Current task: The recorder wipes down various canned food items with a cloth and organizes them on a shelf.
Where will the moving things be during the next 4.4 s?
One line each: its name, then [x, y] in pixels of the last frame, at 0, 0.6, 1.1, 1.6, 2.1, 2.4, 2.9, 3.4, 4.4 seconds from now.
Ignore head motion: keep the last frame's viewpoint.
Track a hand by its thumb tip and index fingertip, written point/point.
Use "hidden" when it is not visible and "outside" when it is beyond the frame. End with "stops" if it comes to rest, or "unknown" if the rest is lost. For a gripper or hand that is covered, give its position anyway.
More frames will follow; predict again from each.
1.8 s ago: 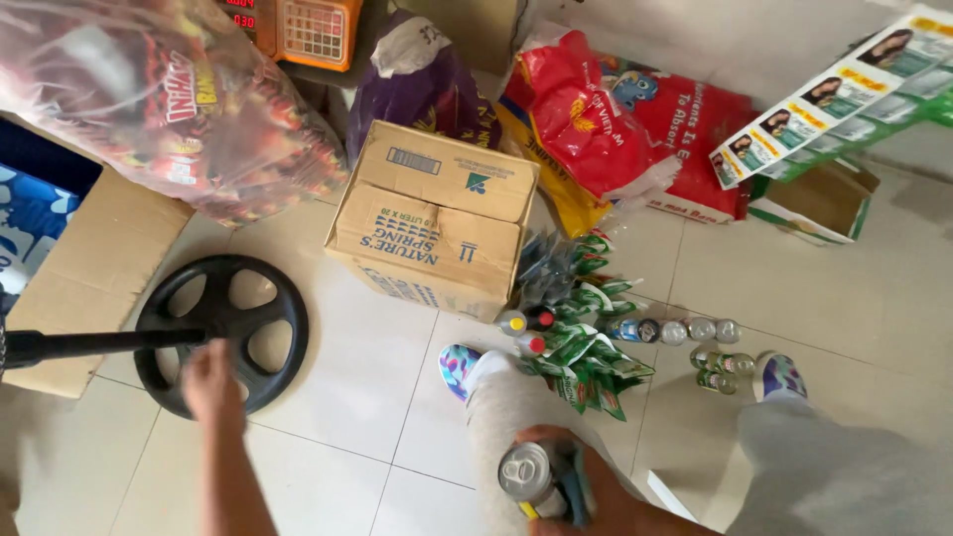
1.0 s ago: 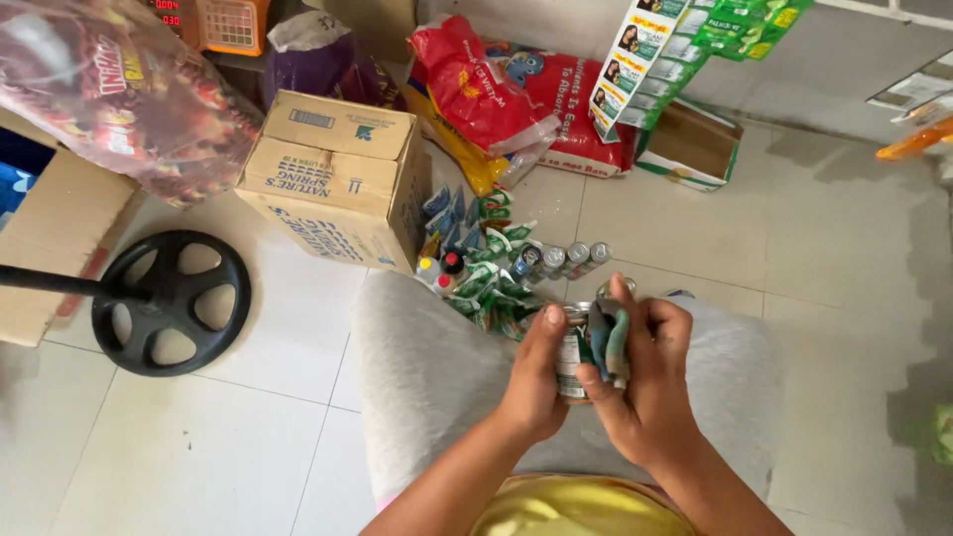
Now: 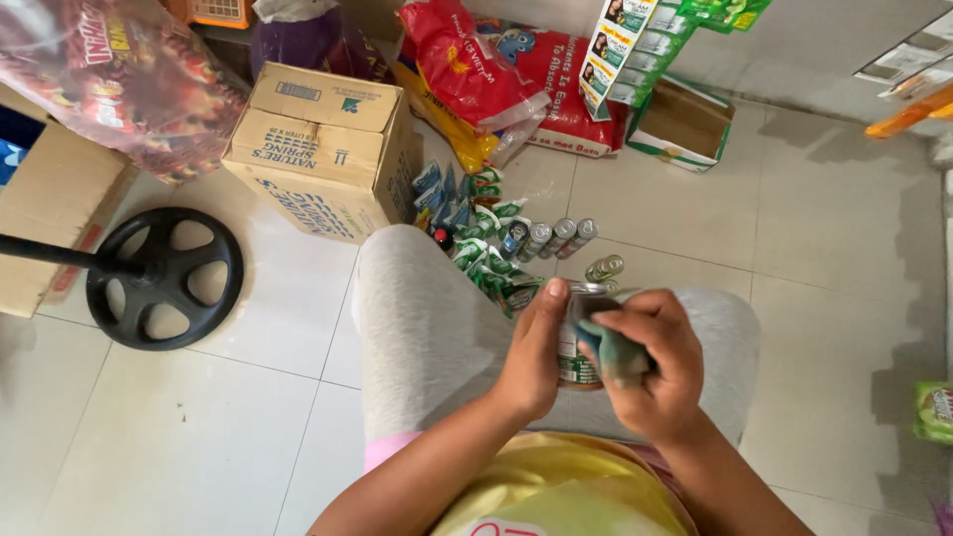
green sardine can: [581, 338] [598, 355] [598, 351] [561, 318] [564, 312] [580, 329] [578, 322] [558, 315] [582, 329]
dark green-blue cloth: [614, 347] [629, 314] [656, 336] [638, 288] [574, 353] [616, 322] [602, 348] [582, 374] [588, 362]
left hand: [549, 283]/[595, 300] [568, 291]/[607, 315] [565, 281]/[617, 306] [519, 267]/[574, 269] [538, 272]/[574, 273] [554, 283]/[593, 276] [553, 292]/[584, 273] [530, 283]/[565, 265] [554, 296]/[596, 300]
right hand: [582, 354]/[599, 325] [607, 328]/[623, 297] [628, 348]/[649, 313] [682, 290]/[652, 253] [569, 373]/[583, 333] [601, 349]/[617, 316] [602, 370]/[599, 329] [580, 386]/[583, 348] [587, 377]/[616, 327]

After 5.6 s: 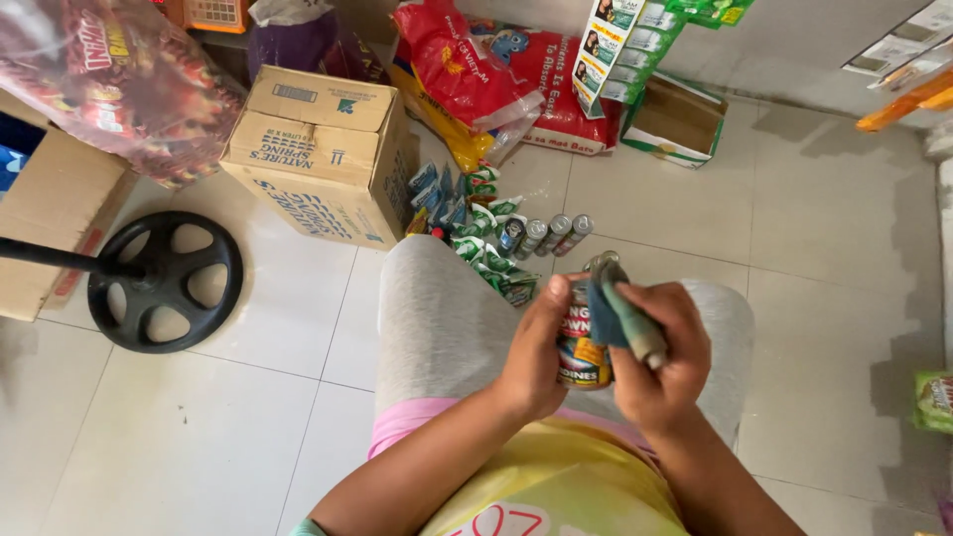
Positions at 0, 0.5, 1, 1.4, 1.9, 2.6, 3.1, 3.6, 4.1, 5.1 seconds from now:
green sardine can: [582, 337] [575, 323] [557, 294] [547, 294] [570, 311] [558, 300] [555, 293] [558, 295] [560, 291] [595, 308]
dark green-blue cloth: [621, 313] [605, 316] [588, 331] [585, 314] [636, 308] [620, 286] [592, 293] [580, 300] [583, 315] [624, 327]
left hand: [555, 282]/[600, 281] [546, 275]/[592, 282] [542, 274]/[558, 253] [537, 269]/[559, 263] [584, 317]/[590, 275] [570, 295]/[571, 259] [573, 298]/[557, 246] [535, 263]/[564, 231] [548, 278]/[565, 246] [600, 307]/[596, 263]
right hand: [615, 326]/[629, 289] [589, 336]/[600, 297] [571, 361]/[602, 321] [583, 351]/[601, 296] [685, 256]/[668, 243] [636, 262]/[653, 235] [582, 322]/[607, 253] [567, 331]/[605, 261] [599, 318]/[602, 290] [656, 267]/[627, 272]

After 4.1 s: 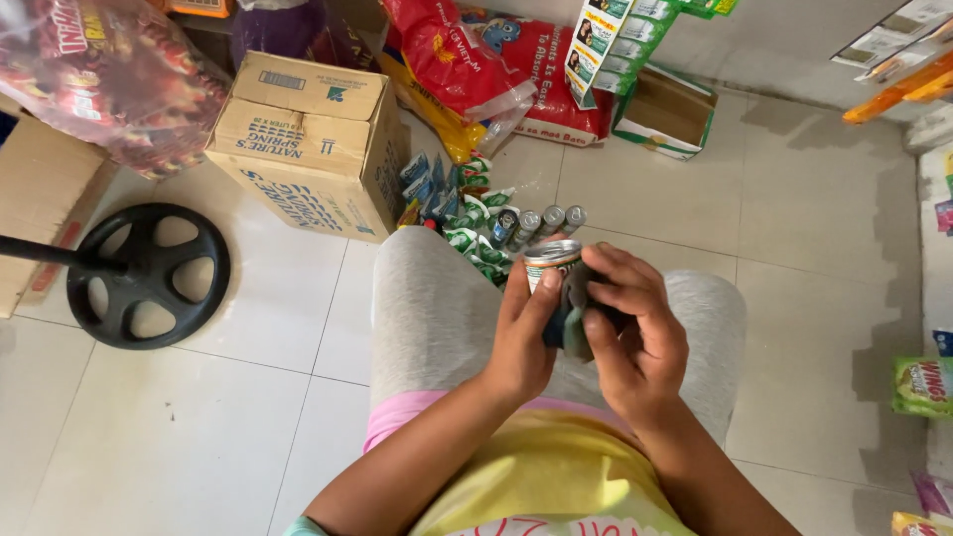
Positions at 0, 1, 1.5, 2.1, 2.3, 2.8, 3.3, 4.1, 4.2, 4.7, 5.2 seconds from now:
green sardine can: [554, 286] [589, 303] [586, 296] [596, 311] [570, 298] [560, 296] [573, 299] [565, 302] [567, 303] [566, 299] [557, 298]
dark green-blue cloth: [578, 310] [618, 321] [620, 306] [627, 321] [599, 326] [604, 303] [569, 328] [575, 352] [585, 341] [574, 340] [572, 349]
left hand: [542, 273]/[559, 240] [594, 302]/[591, 257] [574, 291]/[569, 260] [583, 296]/[589, 271] [535, 268]/[575, 272] [542, 263]/[568, 265] [548, 266]/[570, 256] [527, 263]/[567, 258] [523, 262]/[569, 257] [523, 258]/[573, 252] [512, 258]/[565, 251]
right hand: [593, 313]/[596, 284] [650, 262]/[621, 266] [604, 308]/[628, 273] [647, 300]/[635, 281] [577, 335]/[614, 308] [582, 306]/[605, 288] [547, 354]/[573, 325] [541, 377]/[562, 349] [546, 370]/[568, 341] [536, 374]/[556, 342] [541, 376]/[561, 344]

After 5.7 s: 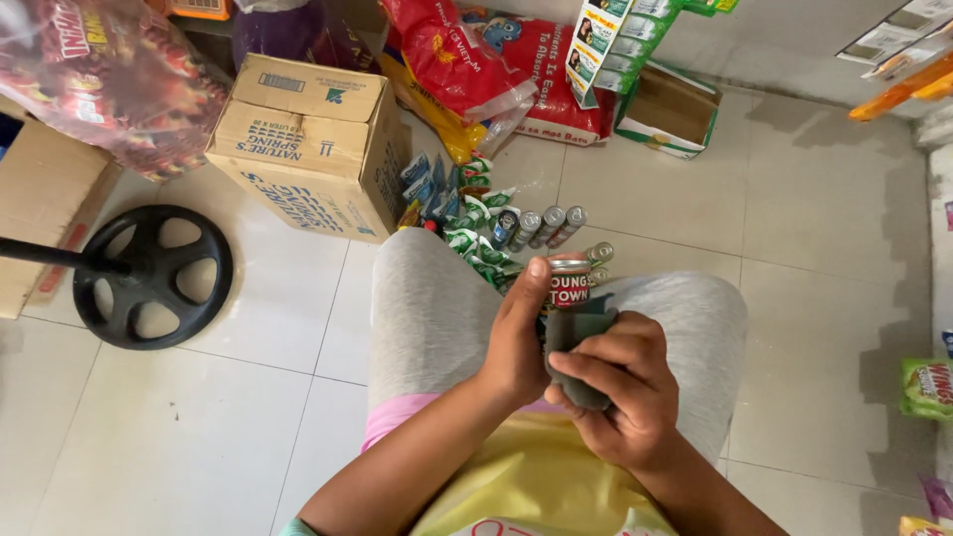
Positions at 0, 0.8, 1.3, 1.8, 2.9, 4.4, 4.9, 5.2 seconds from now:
green sardine can: [569, 301] [566, 320] [542, 305] [555, 305] [558, 317] [570, 320] [567, 315] [566, 329]
dark green-blue cloth: [581, 354] [588, 330] [575, 355] [566, 356] [586, 346] [605, 301] [587, 334] [602, 317]
left hand: [533, 267]/[579, 267] [535, 266]/[576, 260] [509, 260]/[547, 257] [520, 264]/[572, 275] [547, 276]/[576, 274] [552, 278]/[583, 278] stops
right hand: [549, 382]/[567, 348] [561, 368]/[572, 329] [545, 377]/[583, 345] [551, 365]/[574, 342] [583, 362]/[579, 329] [578, 326]/[585, 301] [567, 353]/[571, 330] [580, 329]/[598, 302]

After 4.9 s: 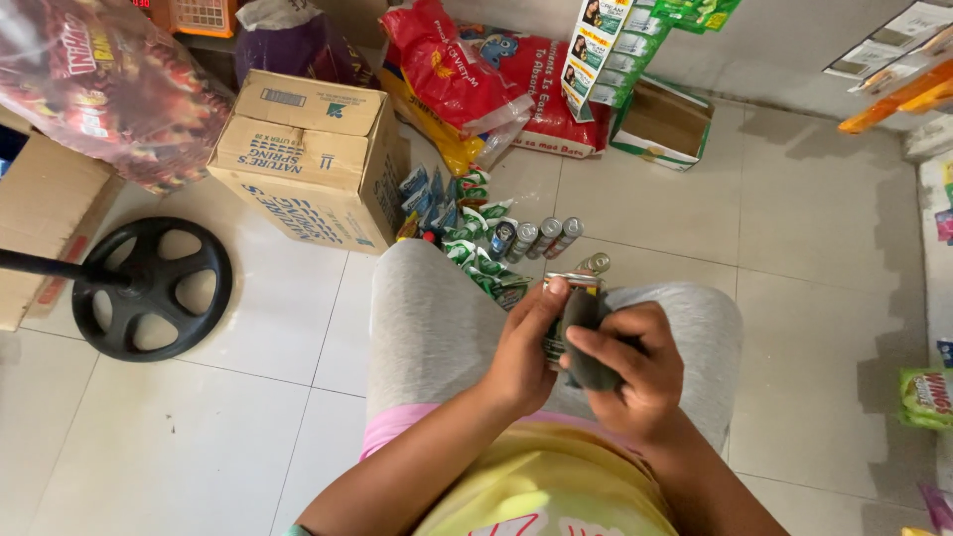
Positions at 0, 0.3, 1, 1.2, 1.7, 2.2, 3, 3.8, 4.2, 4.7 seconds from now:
green sardine can: [567, 320] [567, 334] [562, 317] [571, 328] [577, 324] [572, 325] [587, 331] [574, 333] [574, 340] [567, 342]
dark green-blue cloth: [588, 339] [603, 323] [576, 356] [599, 337] [587, 367] [574, 376] [624, 318] [597, 345] [622, 307] [609, 331]
left hand: [550, 283]/[585, 290] [552, 290]/[587, 289] [538, 279]/[579, 285] [545, 284]/[586, 290] [544, 281]/[596, 281] [533, 279]/[578, 283] [562, 285]/[605, 291] [547, 287]/[579, 296] [547, 282]/[587, 306] [540, 278]/[596, 306]
right hand: [568, 358]/[572, 335] [581, 335]/[599, 308] [570, 365]/[569, 342] [582, 350]/[584, 332] [566, 380]/[575, 363] [558, 387]/[563, 370] [592, 337]/[609, 321] [583, 355]/[595, 333] [593, 327]/[608, 307] [581, 358]/[596, 333]

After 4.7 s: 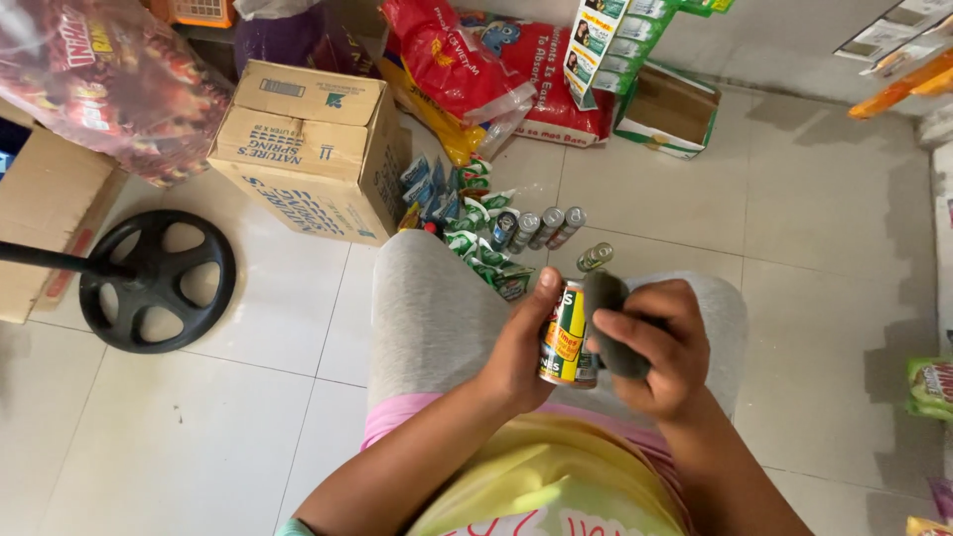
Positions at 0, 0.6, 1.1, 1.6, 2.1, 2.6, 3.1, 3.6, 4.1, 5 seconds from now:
green sardine can: [569, 335] [571, 336] [565, 314] [569, 309] [574, 324] [590, 329] [581, 323] [572, 313] [583, 341] [592, 365]
dark green-blue cloth: [612, 325] [618, 337] [562, 373] [580, 365] [601, 333] [634, 300] [616, 326] [660, 361] [731, 374] [644, 378]
left hand: [542, 270]/[600, 299] [551, 267]/[619, 294] [520, 261]/[570, 272] [538, 265]/[581, 278] [557, 277]/[590, 282] [565, 280]/[606, 290] [555, 274]/[593, 280] [577, 316]/[585, 269] [614, 364]/[594, 287] [610, 382]/[616, 317]
right hand: [583, 351]/[598, 326] [582, 356]/[600, 333] [556, 395]/[547, 366] [566, 372]/[575, 352] [577, 340]/[592, 322] [603, 310]/[627, 288] [585, 340]/[599, 323] [640, 376]/[652, 346] [671, 364]/[727, 334] [601, 371]/[631, 344]

